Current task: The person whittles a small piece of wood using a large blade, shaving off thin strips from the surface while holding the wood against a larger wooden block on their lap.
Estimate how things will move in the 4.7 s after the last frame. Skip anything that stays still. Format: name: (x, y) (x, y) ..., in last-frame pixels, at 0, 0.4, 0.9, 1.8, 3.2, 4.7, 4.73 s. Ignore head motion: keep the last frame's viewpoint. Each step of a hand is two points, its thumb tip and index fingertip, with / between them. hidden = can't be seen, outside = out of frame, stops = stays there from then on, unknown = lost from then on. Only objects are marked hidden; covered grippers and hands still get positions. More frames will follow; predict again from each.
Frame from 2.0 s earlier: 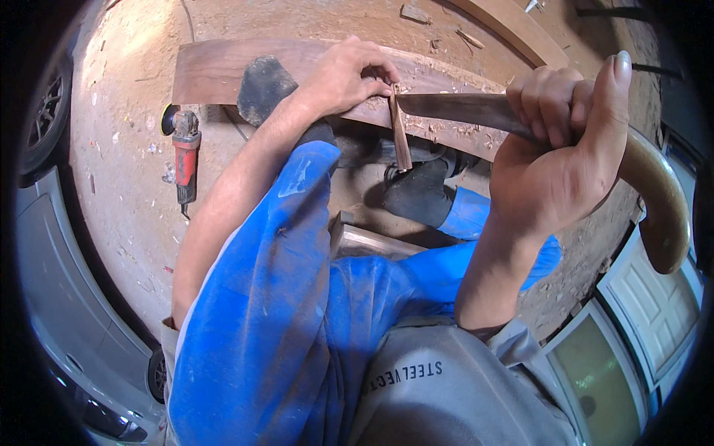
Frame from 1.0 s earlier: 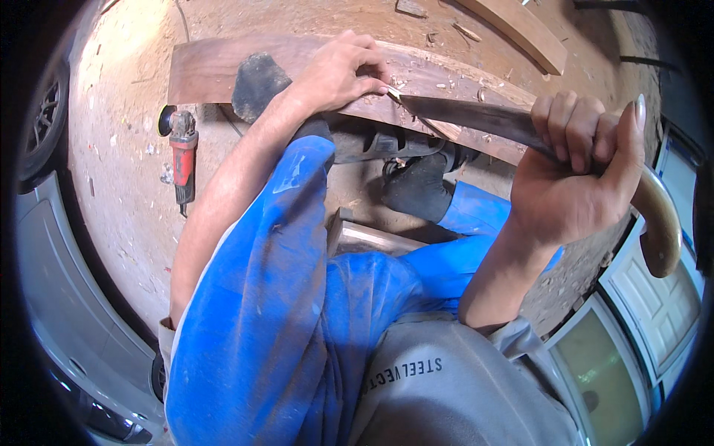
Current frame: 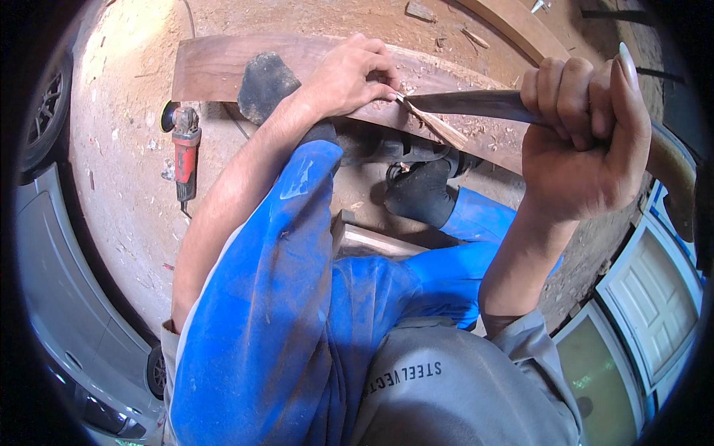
large knife with curved wooden handle: (509, 105) (502, 99) (493, 92) (460, 71) (482, 100) (382, 202) (384, 201)
small wooden stick: (432, 120) (431, 121) (433, 122) (432, 122) (420, 136) (426, 131) (427, 131)
right hand: (630, 82)/(603, 138) (624, 67)/(603, 129) (614, 56)/(597, 117) outside (586, 65)/(576, 124) (316, 289)/(346, 283) (317, 289)/(347, 283)

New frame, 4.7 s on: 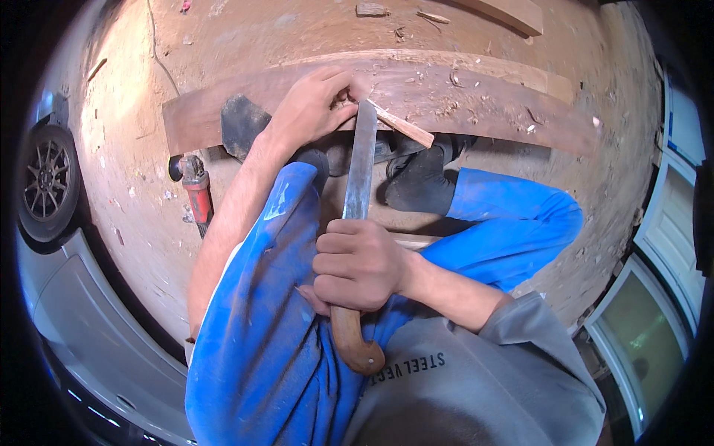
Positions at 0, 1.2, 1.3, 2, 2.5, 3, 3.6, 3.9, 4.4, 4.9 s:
large knife with curved wooden handle: (357, 203) (341, 175) (336, 186) (428, 163) (510, 169) (493, 167) (473, 140) (429, 137) (421, 135) (417, 126)
small wooden stick: (399, 124) (399, 117) (400, 117) (391, 75) (396, 83) (379, 66) (299, 36) (303, 38) (304, 35) (305, 42)
left hand: (352, 104)/(352, 91) (352, 106)/(345, 95) (355, 106)/(346, 96) (358, 102)/(344, 95) (353, 88)/(352, 75) (349, 72)/(347, 60) (279, 63)/(275, 57) (284, 62)/(280, 56) stops
right hand: (311, 294)/(336, 285) (267, 271)/(289, 259) (266, 279)/(291, 268) (410, 233)/(429, 203) (563, 203)/(528, 176) (547, 181)/(525, 170) (517, 145)/(504, 148) (483, 131)/(470, 137) (477, 137)/(460, 144) (475, 133)/(456, 139)

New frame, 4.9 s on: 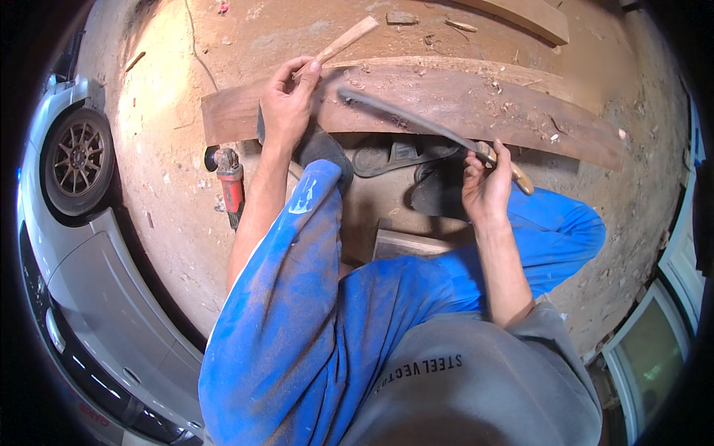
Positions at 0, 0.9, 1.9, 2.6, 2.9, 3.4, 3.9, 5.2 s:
large knife with curved wooden handle: (444, 132) (481, 126) (543, 150) (556, 148) (549, 161) (548, 158) (550, 146) (573, 146)
small wooden stick: (337, 47) (337, 44) (338, 46) (335, 49) (338, 50) (341, 53) (344, 57) (348, 64)
right hand: (500, 141)/(482, 146) (525, 147)/(510, 147) (586, 161)/(572, 164) (593, 168)/(580, 170) (590, 173)/(576, 175) (589, 169)/(575, 169) (586, 164)/(572, 162) (603, 178)/(591, 169)

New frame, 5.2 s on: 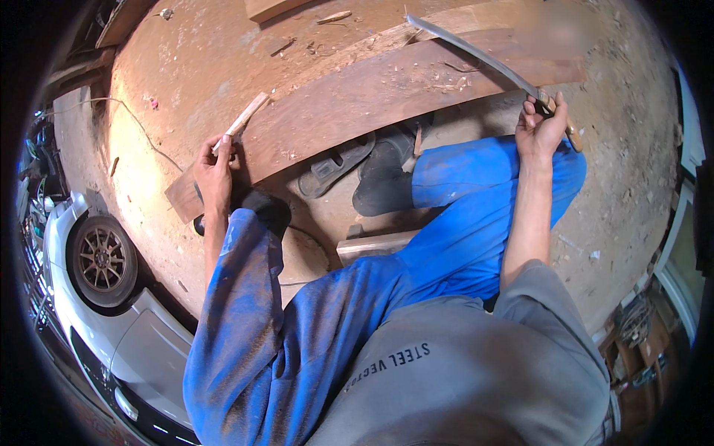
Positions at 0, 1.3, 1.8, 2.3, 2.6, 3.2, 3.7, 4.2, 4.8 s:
large knife with curved wooden handle: (508, 74) (532, 79) (480, 78) (376, 142) (366, 152) (285, 171) (276, 156) (275, 155) (285, 169)
small wooden stick: (242, 120) (244, 118) (247, 125) (270, 141) stops
left hand: (226, 138)/(229, 138) (229, 137)/(231, 135) (240, 145)/(232, 133) (259, 145)/(257, 127) (260, 144)/(258, 126) (260, 141)/(256, 130) stops
right hand: (561, 95)/(541, 91) (588, 80)/(568, 80) (529, 101)/(521, 88) (381, 227)/(386, 163) (367, 216)/(371, 188) (308, 203)/(315, 197) (298, 191)/(306, 190) (300, 189)/(307, 188) (311, 204)/(321, 201)

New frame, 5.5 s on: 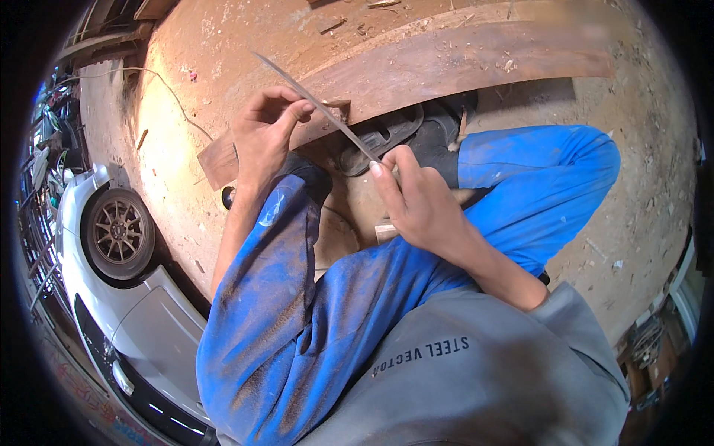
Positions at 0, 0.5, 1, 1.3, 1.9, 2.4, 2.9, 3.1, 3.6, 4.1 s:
large knife with curved wooden handle: (348, 133) (350, 134) (352, 130) (347, 125) (351, 125) (353, 127) (354, 132) (352, 131) (361, 140) (358, 142)
left hand: (306, 104)/(301, 99) (308, 102)/(305, 101) (306, 95)/(307, 104) (304, 89)/(309, 104) (298, 88)/(304, 102) outside (329, 29)/(330, 20) (274, 15)/outside (247, 3)/outside (271, 31)/(289, 5)
right hand: (376, 170)/(391, 169) (376, 170)/(392, 173) (375, 163)/(393, 169) (368, 158)/(387, 175) (378, 162)/(399, 178) (382, 168)/(403, 181) (383, 167)/(408, 181) (382, 167)/(408, 176) (389, 171)/(414, 183) (388, 172)/(414, 182)

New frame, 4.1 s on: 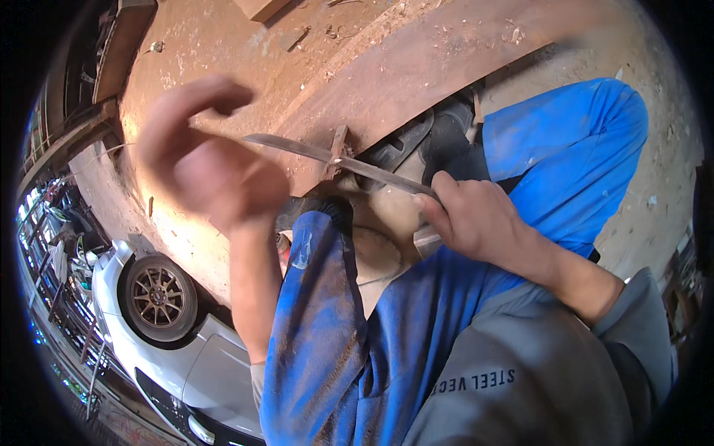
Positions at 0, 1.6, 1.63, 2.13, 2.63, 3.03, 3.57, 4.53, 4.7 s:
large knife with curved wooden handle: (374, 173) (370, 147) (368, 148) (358, 143) (337, 138) (358, 105) (337, 162) (304, 185) (292, 179)
small wooden stick: (337, 152) (380, 164) (379, 165) (374, 163) (341, 154) (294, 159) (326, 161) (315, 159) (300, 174)
left hand: (210, 122)/(223, 60) (256, 85)/(243, 61) (269, 90)/(259, 70) (353, 166)/(338, 143) (327, 164)/(318, 152) (308, 166)/(294, 145) (307, 162)/(316, 136) (302, 171)/(296, 145) (278, 173)/(266, 156)
right hand: (417, 200)/(446, 199) (412, 171)/(436, 170) (411, 171)/(436, 170) (395, 169)/(415, 163) (370, 157)/(397, 158) (392, 129)/(420, 136) (380, 191)/(402, 189) (354, 212)/(380, 205) (345, 205)/(373, 199)

